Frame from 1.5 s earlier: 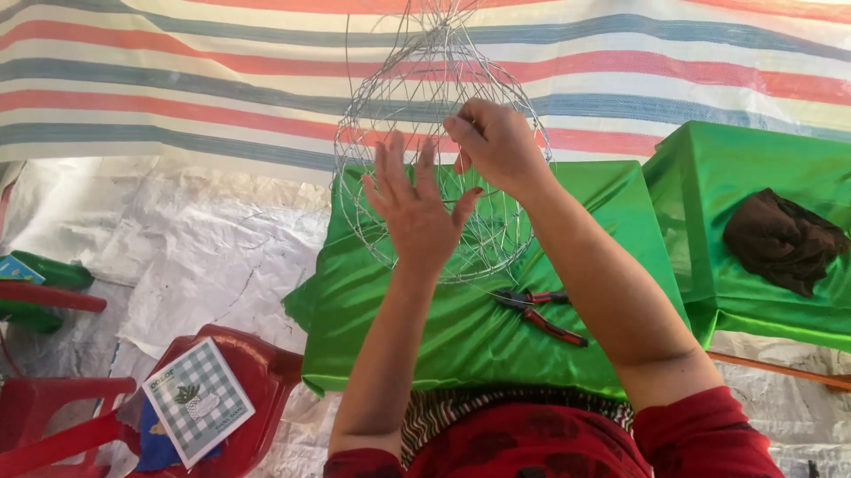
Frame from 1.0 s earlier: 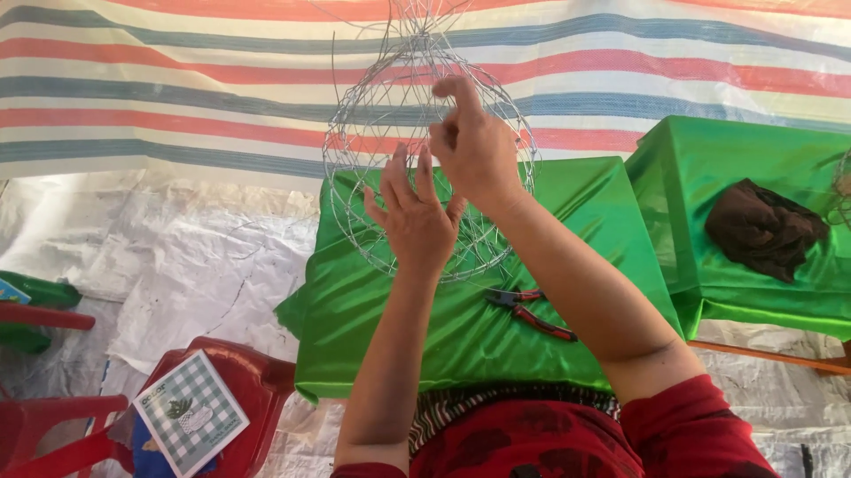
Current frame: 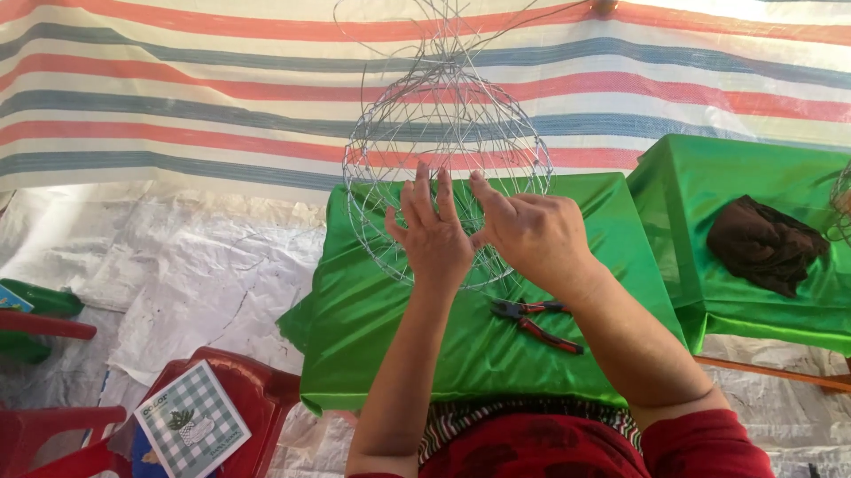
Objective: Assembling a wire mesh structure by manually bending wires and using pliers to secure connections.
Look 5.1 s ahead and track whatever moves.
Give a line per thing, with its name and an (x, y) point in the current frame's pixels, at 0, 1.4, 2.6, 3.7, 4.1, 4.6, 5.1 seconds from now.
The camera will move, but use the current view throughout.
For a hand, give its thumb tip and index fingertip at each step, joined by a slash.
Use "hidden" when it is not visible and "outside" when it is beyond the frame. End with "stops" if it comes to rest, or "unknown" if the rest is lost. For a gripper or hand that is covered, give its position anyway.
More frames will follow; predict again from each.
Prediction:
silver wire mesh frame: (447, 173) (452, 170) (629, 180) (443, 168) (449, 172) stops
left hand: (504, 231)/(442, 170) (484, 215)/(455, 170) (682, 227)/(657, 164) (479, 191)/(454, 162) (481, 193)/(454, 175) (398, 216)/(372, 191) (429, 290)/(423, 279)
right hand: (492, 210)/(474, 177) (475, 208)/(468, 168) (705, 188)/(718, 147) (459, 159)/(481, 145) (456, 157)/(487, 146) (522, 192)/(536, 175) (460, 307)/(467, 284)

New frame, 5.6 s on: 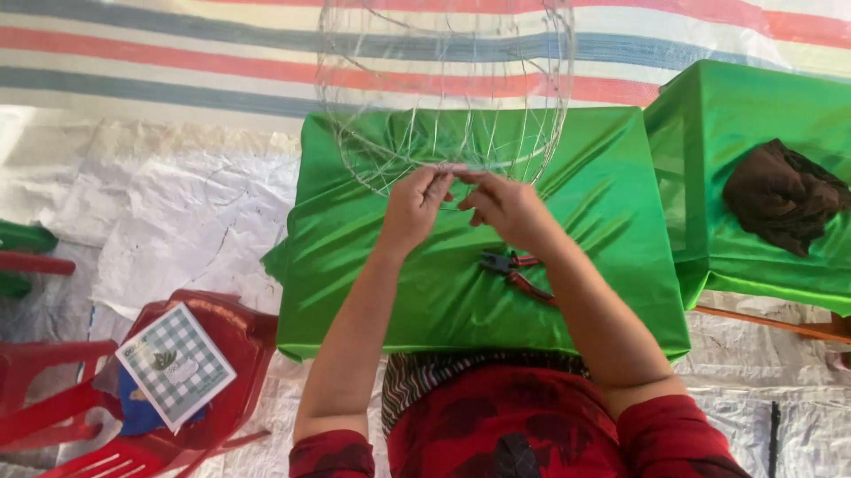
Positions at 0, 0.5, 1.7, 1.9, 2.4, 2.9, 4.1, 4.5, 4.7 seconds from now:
silver wire mesh frame: (445, 73) (433, 63) (429, 74) (430, 84) (433, 108) (439, 120) (429, 95) (422, 99) (412, 108)
left hand: (453, 175)/(460, 171) (445, 131)/(462, 135) (454, 160)/(467, 162) (433, 192)/(430, 177) (458, 229)/(472, 239) (475, 244)/(476, 248) (478, 243)/(484, 243) (473, 235)/(482, 229) (452, 241)/(458, 243)
right hand: (470, 197)/(458, 185) (479, 178)/(472, 160) (454, 193)/(455, 183) (465, 197)/(463, 186) (477, 226)/(464, 213) (482, 243)/(473, 216) (477, 236)/(472, 233) (467, 229)/(458, 228) (465, 233)/(462, 231)

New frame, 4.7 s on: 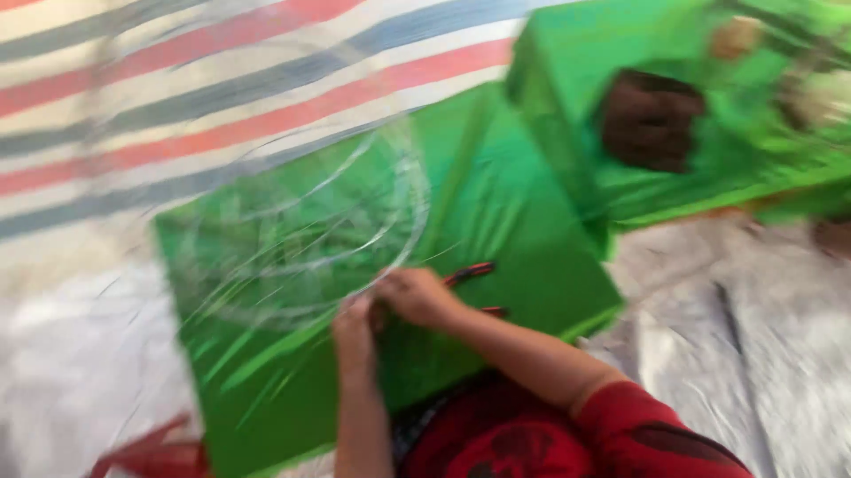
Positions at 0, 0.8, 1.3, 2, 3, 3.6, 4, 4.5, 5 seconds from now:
silver wire mesh frame: (273, 173) (304, 162) (306, 157) (322, 151) (282, 189) (236, 263) (161, 262) (321, 236) (351, 240)
left hand: (368, 297)/(375, 296) (380, 291)/(380, 294) (379, 296)/(376, 290) (380, 297)/(373, 285) (107, 301)/(21, 264) outside outside (180, 224)/(96, 195) (234, 256)/(190, 221)
right hand: (376, 288)/(374, 283) (382, 282)/(382, 292) (385, 275)/(386, 286) (388, 293)/(391, 290) (437, 119)/(410, 111) (520, 149)/(420, 92) (481, 63)/(384, 54) (443, 150)/(430, 179) (467, 166)/(451, 198)

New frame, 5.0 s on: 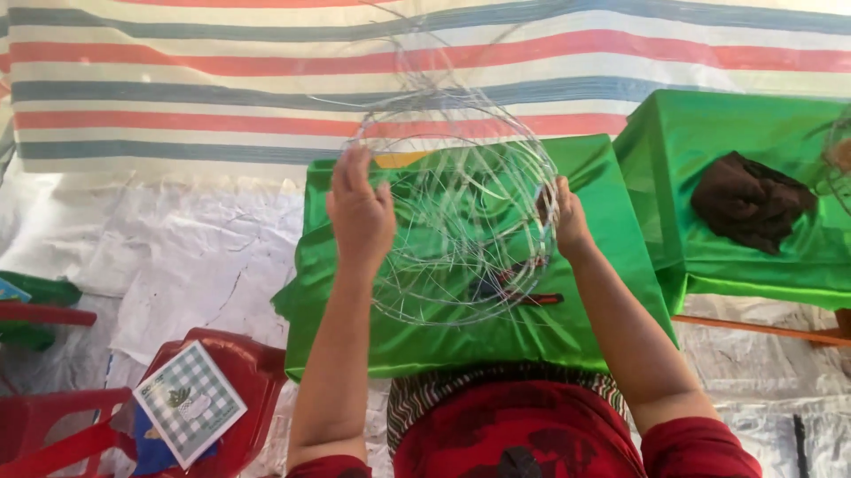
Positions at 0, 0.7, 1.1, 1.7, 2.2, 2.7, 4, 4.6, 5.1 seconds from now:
silver wire mesh frame: (455, 206) (440, 195) (383, 184) (362, 131) (433, 195) (424, 204) (429, 206) (433, 199) (451, 192)
left hand: (378, 184)/(363, 148) (354, 165)/(332, 136) (240, 127)/(246, 127) (230, 159)/(244, 155) (366, 208)/(380, 198) (381, 216)/(392, 195) (360, 218)/(395, 201) (344, 226)/(385, 210) (361, 293)/(353, 280)
right hand: (562, 177)/(541, 203) (818, 432)/(835, 420) (759, 367)/(726, 327) (547, 295)/(562, 243) (558, 317)/(623, 229) (438, 304)/(466, 214) (483, 253)/(487, 176) (477, 239)/(486, 224) (493, 220)/(495, 218)

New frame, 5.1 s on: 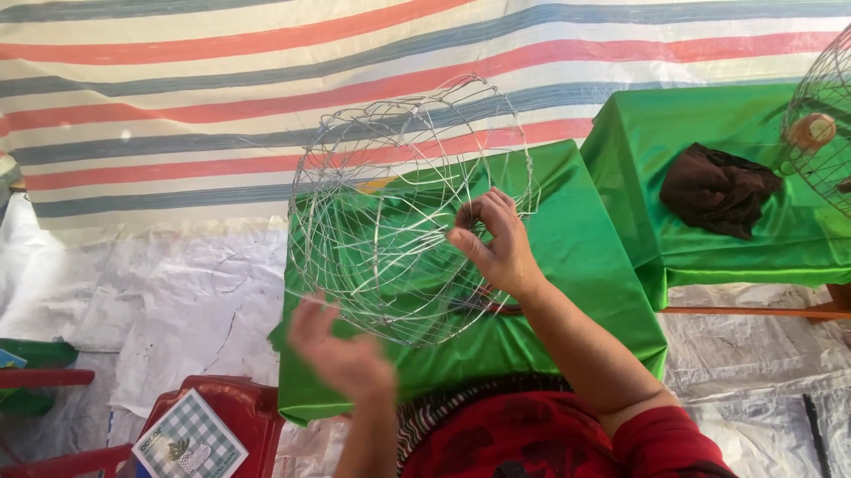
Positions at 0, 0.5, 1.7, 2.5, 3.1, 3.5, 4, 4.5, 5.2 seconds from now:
silver wire mesh frame: (412, 212) (419, 146) (421, 175) (420, 174) (415, 176) (418, 175) (424, 175) stops
left hand: (336, 321)/(326, 309) (457, 254)/(418, 227) (417, 170)/(385, 175) (424, 170)/(402, 175) (396, 172)/(393, 167) (400, 172)/(396, 170) (409, 159)/(402, 168) (383, 147)/(388, 160) (356, 149)/(366, 154)
right hand: (454, 235)/(460, 233) (505, 231)/(502, 226) (461, 238)/(470, 210) (436, 199)/(441, 190) (472, 195)/(462, 184) (469, 205)/(465, 202) (455, 209)/(445, 206) (473, 216)/(498, 180) (488, 263)/(481, 255)

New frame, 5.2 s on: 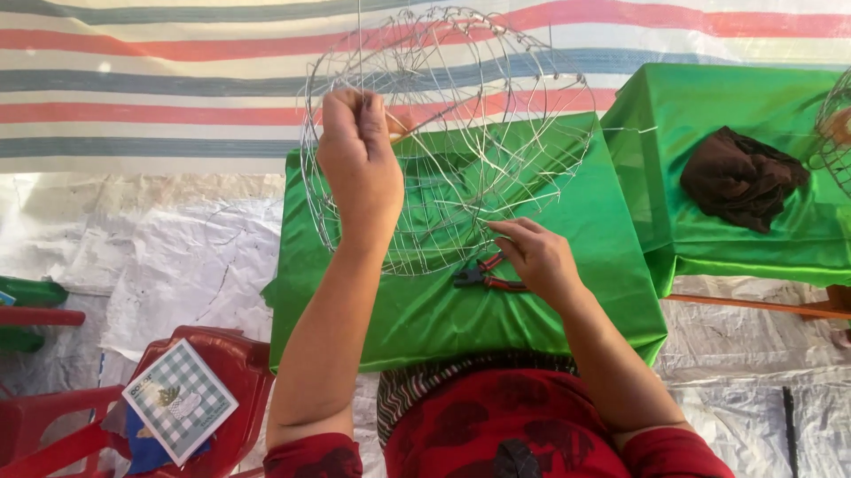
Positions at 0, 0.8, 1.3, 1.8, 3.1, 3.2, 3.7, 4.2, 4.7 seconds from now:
silver wire mesh frame: (444, 139) (441, 139) (442, 138) (438, 138) (450, 137) (450, 137) (471, 132) (471, 136) (469, 140)
left hand: (369, 100)/(379, 107) (365, 84)/(373, 89) (399, 117)/(377, 88) (391, 108)/(385, 98) (392, 115)/(392, 102) (388, 114)/(387, 104) (347, 107)/(347, 110) (352, 231)/(354, 219) (446, 276)/(434, 265)
right hand: (497, 238)/(490, 229) (473, 246)/(474, 259) (469, 239)/(475, 255) (470, 238)/(479, 254) (490, 251)/(483, 257) (489, 251)/(483, 258) (494, 247)/(485, 260) stops

